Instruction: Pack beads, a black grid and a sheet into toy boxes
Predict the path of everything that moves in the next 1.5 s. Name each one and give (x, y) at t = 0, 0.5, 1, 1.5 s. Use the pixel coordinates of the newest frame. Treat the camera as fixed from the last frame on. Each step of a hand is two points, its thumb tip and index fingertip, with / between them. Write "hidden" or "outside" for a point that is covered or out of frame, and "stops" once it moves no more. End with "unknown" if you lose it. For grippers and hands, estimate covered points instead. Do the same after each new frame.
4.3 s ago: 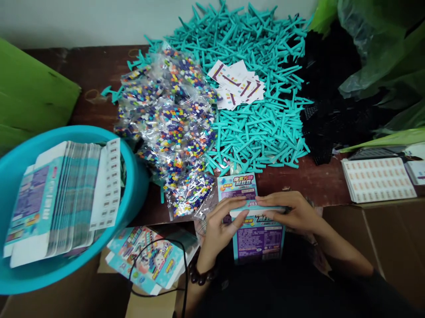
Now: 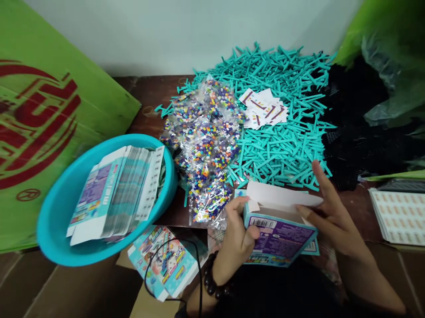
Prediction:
teal and purple toy box: (278, 233) (261, 236) (245, 237) (227, 238)
left hand: (253, 231)/(246, 197) (254, 231)/(227, 189) (237, 215)/(221, 192) (216, 213)/(222, 204)
right hand: (302, 208)/(304, 169) (269, 224)/(252, 212) (250, 206)/(243, 198) (234, 225)/(212, 206)

